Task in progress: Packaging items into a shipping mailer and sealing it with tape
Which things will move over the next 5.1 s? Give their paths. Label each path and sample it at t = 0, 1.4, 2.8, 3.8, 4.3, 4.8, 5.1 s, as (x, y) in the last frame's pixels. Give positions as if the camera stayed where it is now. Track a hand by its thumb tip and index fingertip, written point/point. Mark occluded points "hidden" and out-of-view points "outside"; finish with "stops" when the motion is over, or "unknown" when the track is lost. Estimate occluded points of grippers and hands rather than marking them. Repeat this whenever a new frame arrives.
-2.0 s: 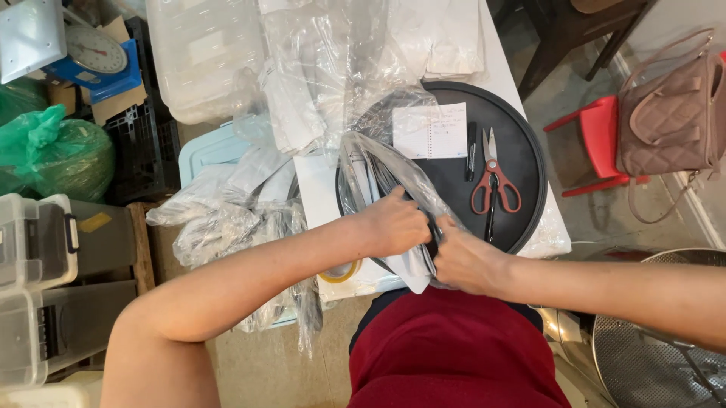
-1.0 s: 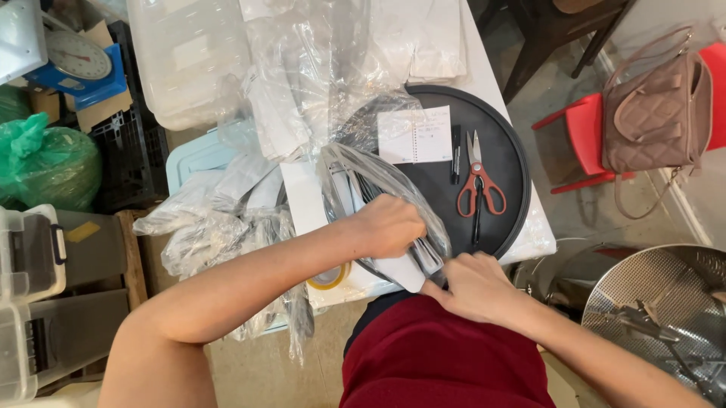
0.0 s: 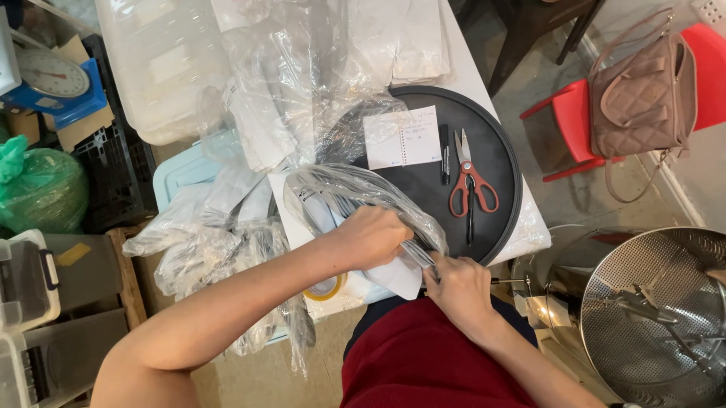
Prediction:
left hand: (398, 247)/(395, 243) (339, 261)/(361, 232) (350, 229)/(353, 230) (355, 229)/(354, 229) (369, 229)/(370, 233) (363, 215)/(361, 224) (356, 223)/(359, 227)
right hand: (430, 270)/(431, 257) (419, 274)/(430, 268) (429, 259)/(435, 277) (434, 263)/(428, 269) (442, 294)/(447, 274) (434, 265)/(441, 263) (437, 261)/(443, 264)

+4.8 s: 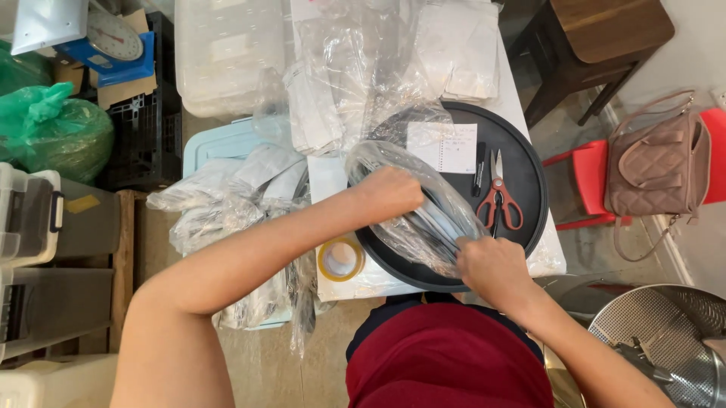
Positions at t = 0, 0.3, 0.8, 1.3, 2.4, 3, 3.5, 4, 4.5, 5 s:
clear plastic bag of white packets: (414, 210) (415, 207) (413, 211) (412, 214) (400, 216) (394, 218) (400, 213) (407, 216) (432, 199) (425, 200)
left hand: (408, 198)/(403, 206) (400, 203)/(402, 208) (408, 208)/(415, 207) (398, 208)/(400, 207) (374, 208)/(376, 208) (380, 197)/(375, 211) (378, 188)/(375, 204) (327, 188)/(324, 203) (358, 171)/(338, 172) (370, 157)/(370, 166)
right hand: (464, 258)/(470, 258) (467, 255)/(471, 260) (457, 248)/(459, 249) (453, 250)/(445, 239) (435, 252)/(435, 255) (425, 248)/(427, 250) (429, 243)/(430, 247) (455, 294)/(452, 262) (536, 224)/(527, 230) (488, 215)/(495, 240)

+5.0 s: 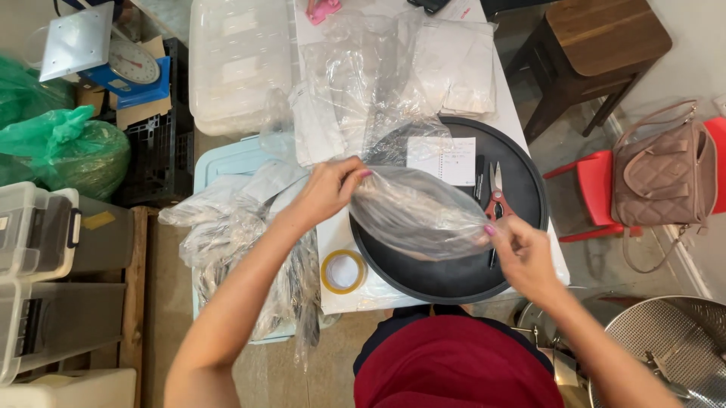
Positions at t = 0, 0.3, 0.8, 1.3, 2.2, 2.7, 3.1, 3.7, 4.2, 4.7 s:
clear plastic bag of white packets: (420, 212) (405, 247) (399, 265) (401, 258) (419, 245) (413, 239) (411, 247) (412, 236) stops
roll of yellowish packing tape: (343, 271) (343, 271) (343, 271) (343, 271) (343, 271) (343, 271) (339, 272) (320, 290) (346, 313) (350, 329)
left hand: (366, 172)/(366, 180) (350, 220)/(352, 223) (343, 265)/(311, 247) (343, 285)/(350, 270) (375, 295)/(367, 290) (335, 307)/(348, 296) (350, 301)/(344, 282) (321, 318)/(315, 310) (320, 342)/(328, 330) (309, 339)/(317, 336)
right hand: (481, 226)/(488, 250) (473, 257)/(481, 278) (448, 292)/(462, 288) (441, 290)/(438, 274) (479, 284)/(473, 272) (473, 288)/(467, 276) (484, 270)/(479, 261) (450, 255)/(448, 233) (366, 332)/(337, 272) (377, 334)/(363, 331)

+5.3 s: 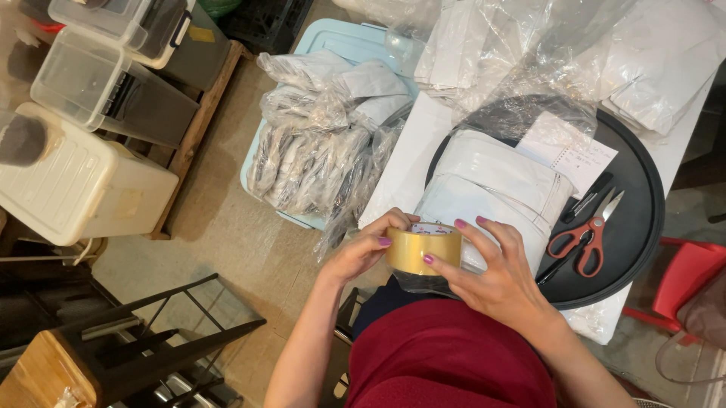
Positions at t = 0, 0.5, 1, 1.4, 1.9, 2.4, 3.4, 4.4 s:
roll of yellowish packing tape: (424, 248) (448, 229) (462, 243) (463, 248) (465, 259) (468, 258) (468, 257) (480, 265)
left hand: (386, 247)/(398, 241) (439, 263)/(437, 247) (461, 278)/(464, 273) (457, 283)/(466, 278) (463, 293)/(468, 288) (465, 292)/(474, 289) (467, 292)/(474, 287) (476, 303)/(482, 298)
right hand: (449, 265)/(427, 261) (466, 256)/(487, 218) (523, 227)/(498, 238) (514, 245)/(494, 239) (515, 263)/(506, 258) (518, 261)/(515, 259) (506, 285)/(507, 267) (541, 279)/(538, 273)

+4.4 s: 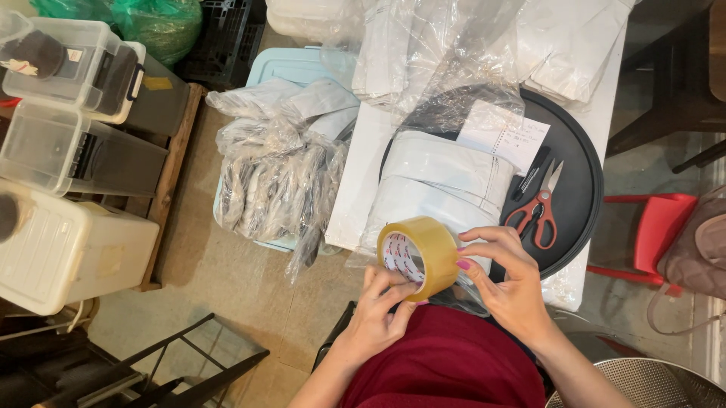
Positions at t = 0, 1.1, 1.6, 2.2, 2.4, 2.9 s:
roll of yellowish packing tape: (417, 257) (420, 236) (418, 236) (423, 239) (426, 240) (435, 240)
left hand: (415, 294)/(417, 288) (428, 274)/(424, 269) (423, 272)/(421, 267) (432, 276)/(426, 273) (433, 277)/(427, 274) (442, 277)/(438, 275)
right hand: (460, 260)/(458, 255) (467, 229)/(454, 217) (460, 231)/(458, 231) (472, 242)/(463, 221) (471, 238)/(467, 235) (483, 240)/(484, 228)

